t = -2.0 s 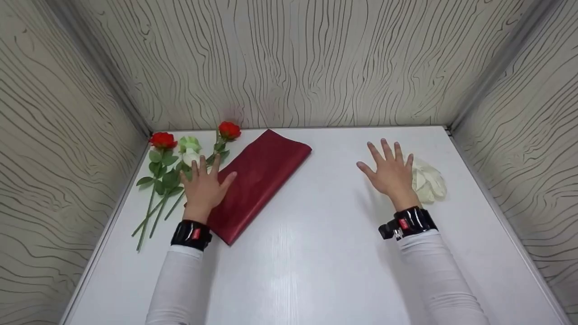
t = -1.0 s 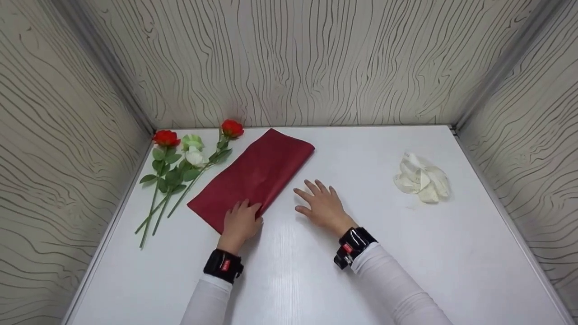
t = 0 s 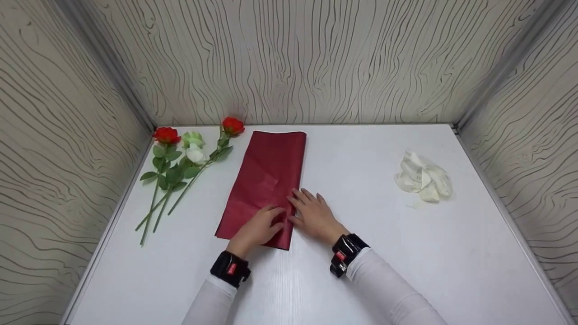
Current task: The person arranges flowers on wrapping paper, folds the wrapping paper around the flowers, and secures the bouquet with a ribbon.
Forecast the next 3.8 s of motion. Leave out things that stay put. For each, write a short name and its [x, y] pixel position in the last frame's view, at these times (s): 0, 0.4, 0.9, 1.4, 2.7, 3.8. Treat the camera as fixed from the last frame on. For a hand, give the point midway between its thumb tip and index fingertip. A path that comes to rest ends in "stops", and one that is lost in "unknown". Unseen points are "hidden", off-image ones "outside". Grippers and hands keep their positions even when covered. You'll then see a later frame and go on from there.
burgundy wrapping paper: [266, 185] [280, 182] [297, 188] stops
left hand: [291, 225] [280, 224] [285, 225] [289, 215] [287, 214] [280, 220]
right hand: [296, 214] [312, 211] [337, 204] [331, 205] [301, 234] [324, 215]

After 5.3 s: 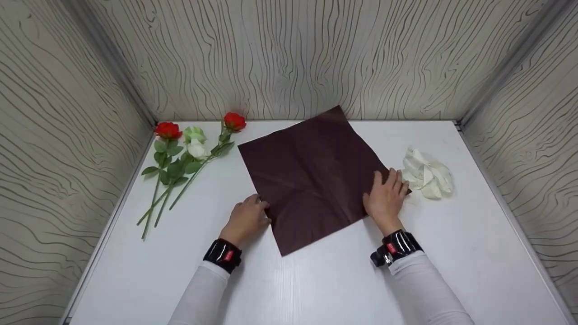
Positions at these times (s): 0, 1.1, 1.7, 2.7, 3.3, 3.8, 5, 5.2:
burgundy wrapping paper: [318, 177] [313, 181] [304, 189] [296, 195] stops
red rose: [212, 154] [212, 154] [212, 154] [212, 154] [212, 154] [212, 154] [235, 149] [252, 147]
left hand: [276, 221] [273, 217] [273, 214] [263, 221] [226, 205] [194, 199] [230, 199] [253, 196]
right hand: [377, 191] [356, 209] [355, 208] [359, 203] unknown

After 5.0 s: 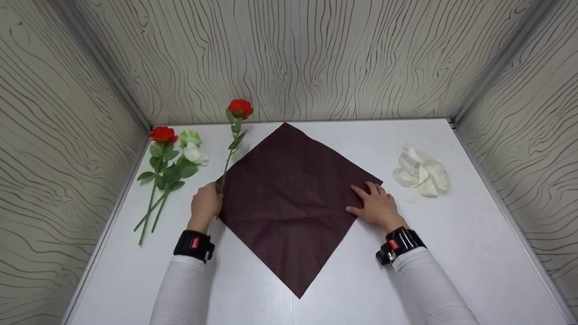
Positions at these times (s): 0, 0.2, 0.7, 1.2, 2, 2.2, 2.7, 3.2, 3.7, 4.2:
red rose: [231, 152] [248, 150] [275, 155] [274, 158] stops
left hand: [228, 202] [250, 199] [283, 199] [284, 202] [283, 204] [274, 199] [214, 190] [169, 213] [157, 225] [153, 230]

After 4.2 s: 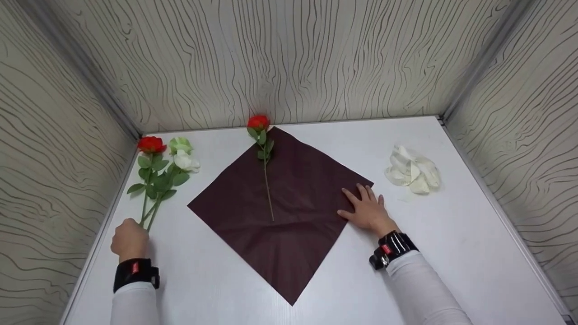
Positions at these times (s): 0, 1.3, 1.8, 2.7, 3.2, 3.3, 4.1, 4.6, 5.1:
red rose: [147, 189] [194, 147] [267, 143] [285, 161] stops
left hand: [145, 240] [207, 204] [272, 200] [295, 202] [300, 202] [300, 202] [262, 192] [198, 206] [164, 229]

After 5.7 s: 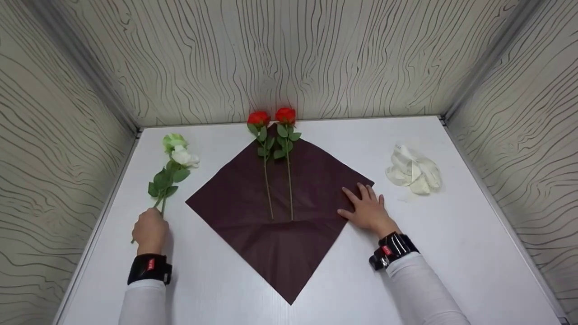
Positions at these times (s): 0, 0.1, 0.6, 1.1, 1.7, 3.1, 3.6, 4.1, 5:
pale green rose: [168, 183] [168, 182] [168, 167] [208, 158] [272, 154] [273, 163] stops
left hand: [166, 230] [168, 230] [177, 216] [223, 203] [278, 199] [281, 202] [282, 204] [235, 198] [159, 229]

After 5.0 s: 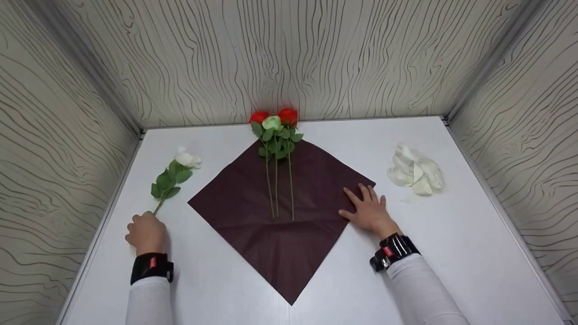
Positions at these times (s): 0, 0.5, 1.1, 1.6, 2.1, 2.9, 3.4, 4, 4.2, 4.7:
white rose: [167, 190] [173, 192] [176, 191] [208, 173] [266, 165] [284, 168] stops
left hand: [161, 229] [169, 229] [178, 228] [219, 207] [273, 197] [293, 198] [291, 204] [287, 207] [269, 210] [247, 218]

